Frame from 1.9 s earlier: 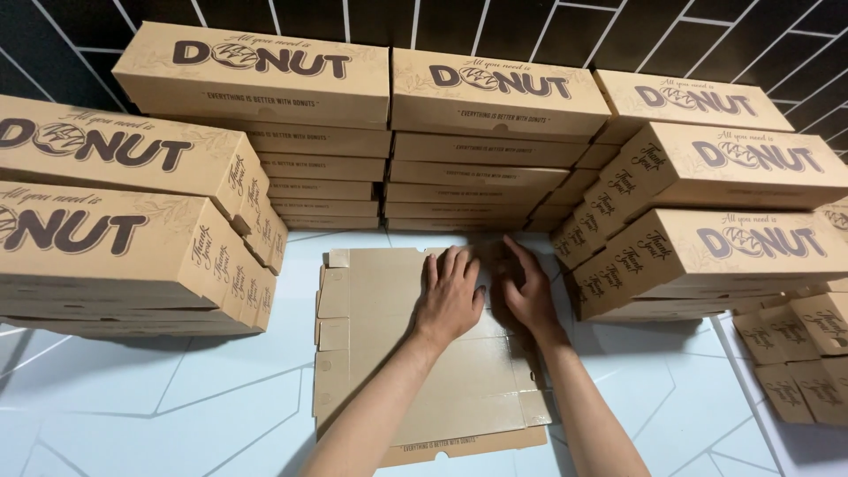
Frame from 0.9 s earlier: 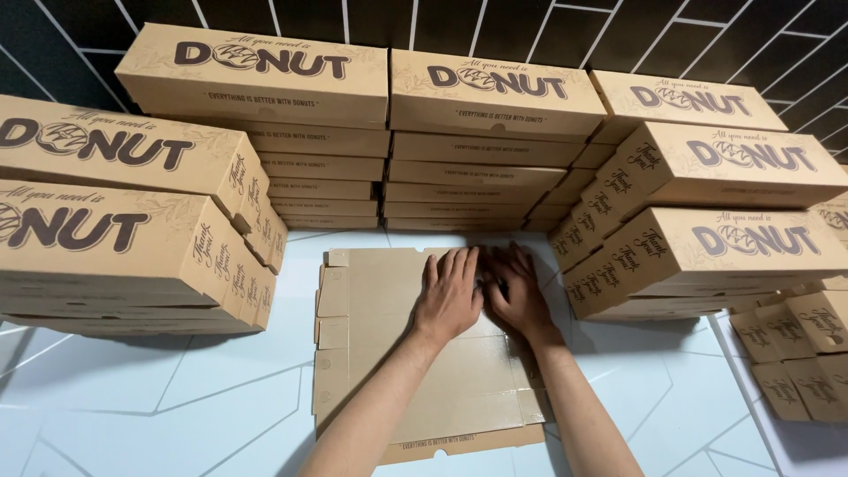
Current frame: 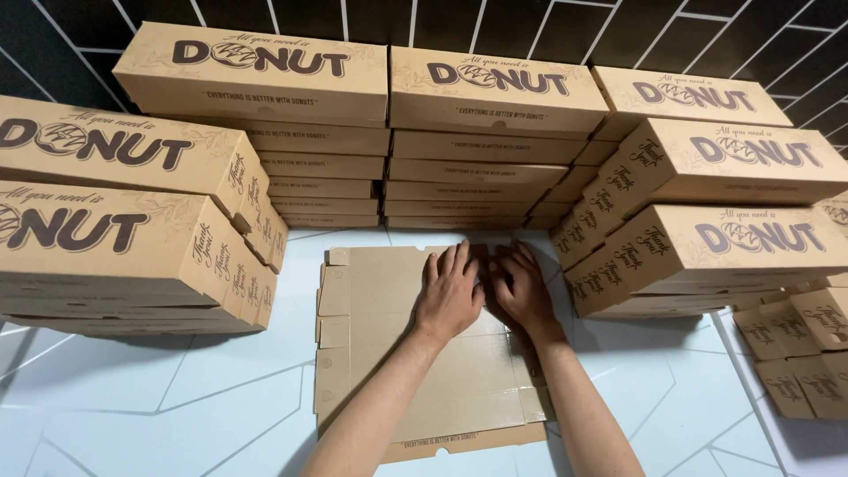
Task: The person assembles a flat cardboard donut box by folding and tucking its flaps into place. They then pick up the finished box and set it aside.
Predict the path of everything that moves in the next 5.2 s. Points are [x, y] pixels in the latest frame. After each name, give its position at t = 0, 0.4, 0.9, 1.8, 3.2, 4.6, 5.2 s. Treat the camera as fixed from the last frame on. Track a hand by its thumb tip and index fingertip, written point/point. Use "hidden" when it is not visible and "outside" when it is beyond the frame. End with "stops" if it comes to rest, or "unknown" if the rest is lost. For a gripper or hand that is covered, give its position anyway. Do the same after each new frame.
unfolded cardboard donut box, plain inside up: [425, 339] [425, 339] [427, 339] [423, 317] stops
left hand: [480, 289]/[475, 263] [479, 289]/[479, 255] [476, 302]/[474, 270] [473, 289]/[469, 255] [472, 296]/[478, 278] [468, 295]/[471, 289] [472, 320]/[473, 288]
right hand: [491, 264]/[488, 262] [497, 265]/[490, 265] [517, 281]/[514, 260] [511, 282]/[511, 248] [500, 276]/[504, 307] [512, 279]/[497, 294] [532, 289]/[523, 275]

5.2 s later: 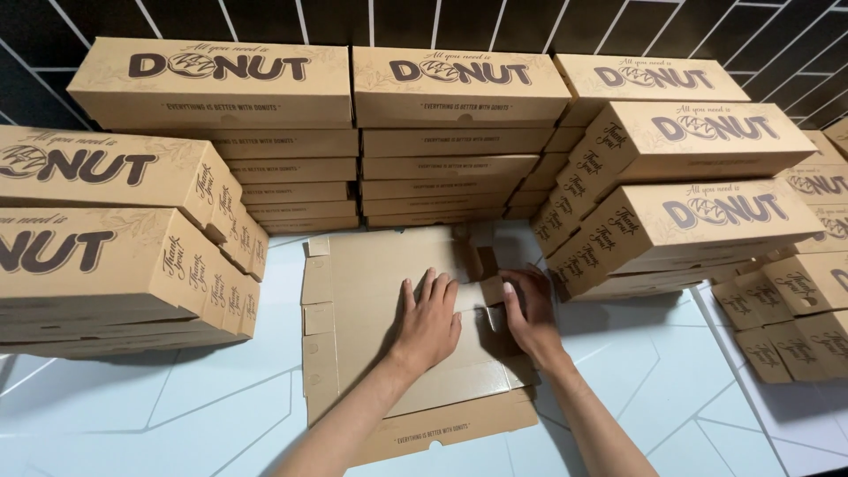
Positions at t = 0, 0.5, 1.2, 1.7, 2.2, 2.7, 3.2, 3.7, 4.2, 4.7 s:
unfolded cardboard donut box, plain inside up: [408, 318] [405, 310] [394, 281] [398, 288] [393, 285] [387, 282] [390, 285] [389, 289] [393, 282] [395, 279]
left hand: [455, 317]/[455, 284] [464, 326]/[454, 294] [446, 296]/[440, 260] [446, 295]/[440, 261] [446, 292]/[449, 259] [447, 292]/[452, 263] [445, 294]/[451, 273] [443, 293]/[447, 280] [449, 308]/[447, 276] [452, 301]/[449, 272]
right hand: [511, 281]/[502, 268] [475, 248]/[482, 230] [489, 251]/[484, 233] [487, 280]/[490, 263] [461, 290]/[457, 270] [461, 287]/[459, 276] [457, 288]/[452, 269] [463, 294]/[460, 290] [496, 288]/[491, 279] [495, 288]/[501, 273]

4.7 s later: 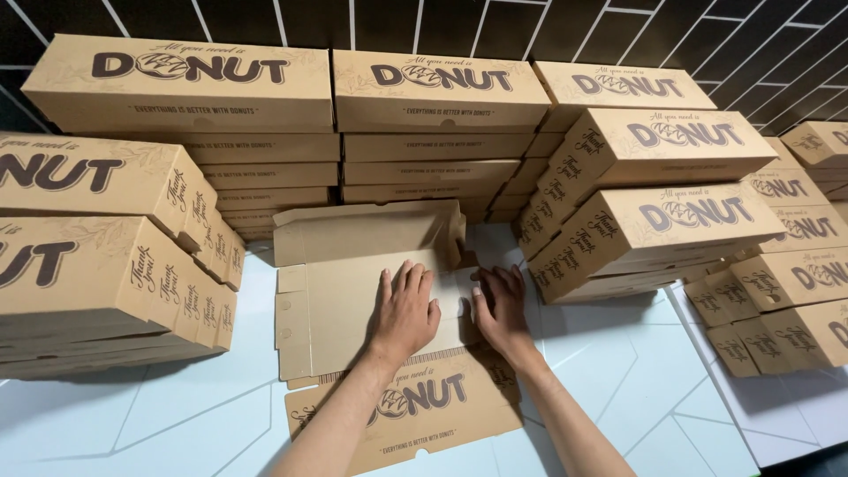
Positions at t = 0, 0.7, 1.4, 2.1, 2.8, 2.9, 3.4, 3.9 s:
left hand: [434, 305]/[431, 275] [428, 306]/[436, 293] [426, 303]/[443, 281] [436, 314]/[438, 280] [448, 314]/[441, 295] [447, 314]/[445, 301] [444, 314]/[453, 297] [407, 290]/[401, 272]
right hand: [477, 290]/[482, 275] [458, 320]/[463, 330] [453, 316]/[445, 292] [490, 314]/[491, 299] [463, 339]/[458, 309] [460, 342]/[454, 312] [461, 341]/[455, 325] [493, 326]/[481, 343]

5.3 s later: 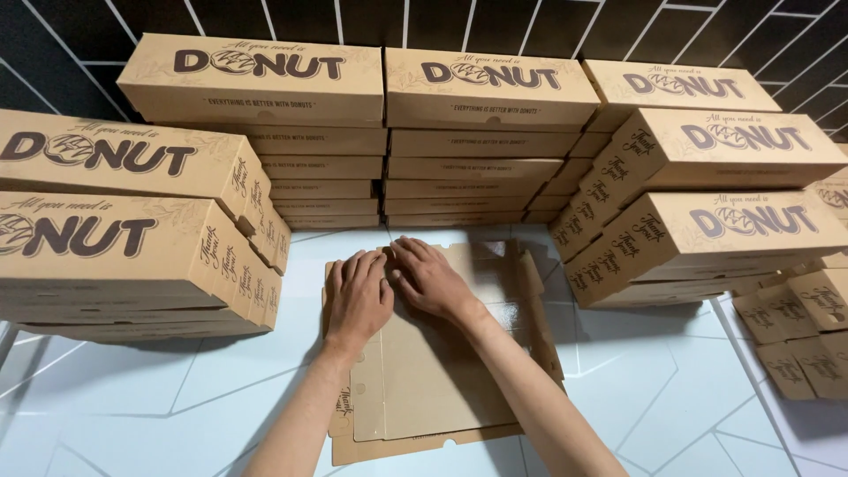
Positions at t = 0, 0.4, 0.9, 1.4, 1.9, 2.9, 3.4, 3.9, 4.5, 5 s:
unfolded cardboard donut box, plain inside up: [444, 339] [445, 340] [446, 337] [445, 339] [446, 343] [445, 312] [447, 323] stops
left hand: [385, 283]/[385, 261] [383, 283]/[384, 269] [379, 282]/[383, 259] [380, 285]/[386, 268] [379, 288]/[379, 257] [380, 281]/[370, 258] [385, 293]/[384, 281] [387, 307]/[390, 261] [396, 301]/[388, 294] [387, 300]/[387, 274]
right hand: [395, 276]/[390, 246] [394, 278]/[390, 251] [398, 279]/[393, 265] [393, 274]/[388, 248] [393, 281]/[393, 270] [407, 242]/[413, 231] [387, 270]/[382, 254] [394, 298]/[385, 277] [398, 291]/[387, 268] [415, 294]/[393, 291]

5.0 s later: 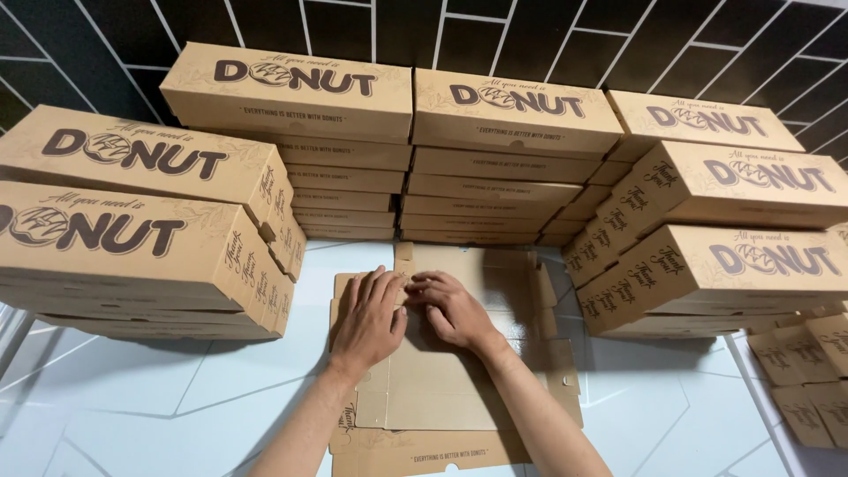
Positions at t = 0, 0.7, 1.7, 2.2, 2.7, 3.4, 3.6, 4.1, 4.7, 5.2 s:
unfolded cardboard donut box, plain inside up: [464, 338] [462, 338] [463, 342] [463, 342] [464, 339] [466, 338] [465, 339] [459, 326] [465, 305] [466, 306]
left hand: [402, 310]/[403, 284] [403, 311]/[406, 293] [407, 308]/[399, 264] [402, 309]/[401, 273] [402, 306]/[407, 283] [398, 291]/[390, 275] [421, 302]/[392, 273] [386, 290]/[380, 270] [374, 295]/[361, 272] [407, 309]/[393, 271]
right hand: [430, 306]/[408, 302] [410, 305]/[407, 285] [410, 310]/[409, 281] [413, 309]/[409, 286] [416, 306]/[416, 305] [425, 300]/[425, 275] [429, 322]/[423, 280] [415, 327]/[428, 277] [411, 302]/[426, 263] [411, 303]/[423, 264]

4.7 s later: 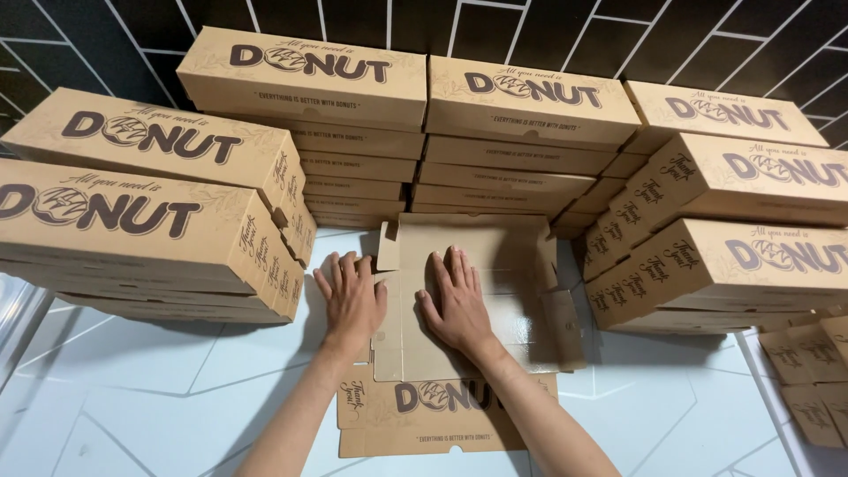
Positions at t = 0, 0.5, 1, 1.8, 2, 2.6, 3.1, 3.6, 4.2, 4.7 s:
unfolded cardboard donut box, plain inside up: [472, 298] [472, 299] [470, 298] [471, 302] [471, 301] [471, 300] [471, 301] [474, 300] [470, 276] [468, 275]
left hand: [381, 285]/[368, 262] [414, 300]/[401, 262] [403, 300]/[407, 288] [399, 304]/[401, 283] [397, 303]/[404, 282] [399, 302]/[405, 288] [392, 291]/[395, 281] [383, 257]/[379, 249] [381, 253]/[379, 243] [381, 280]/[378, 265]
right hand: [418, 293]/[433, 255] [418, 295]/[431, 256] [426, 310]/[420, 261] [419, 316]/[408, 291] [420, 313]/[408, 283] [419, 311]/[412, 304] [426, 297]/[427, 308] [434, 322]/[430, 304] [424, 316]/[433, 283] [423, 314]/[432, 281]

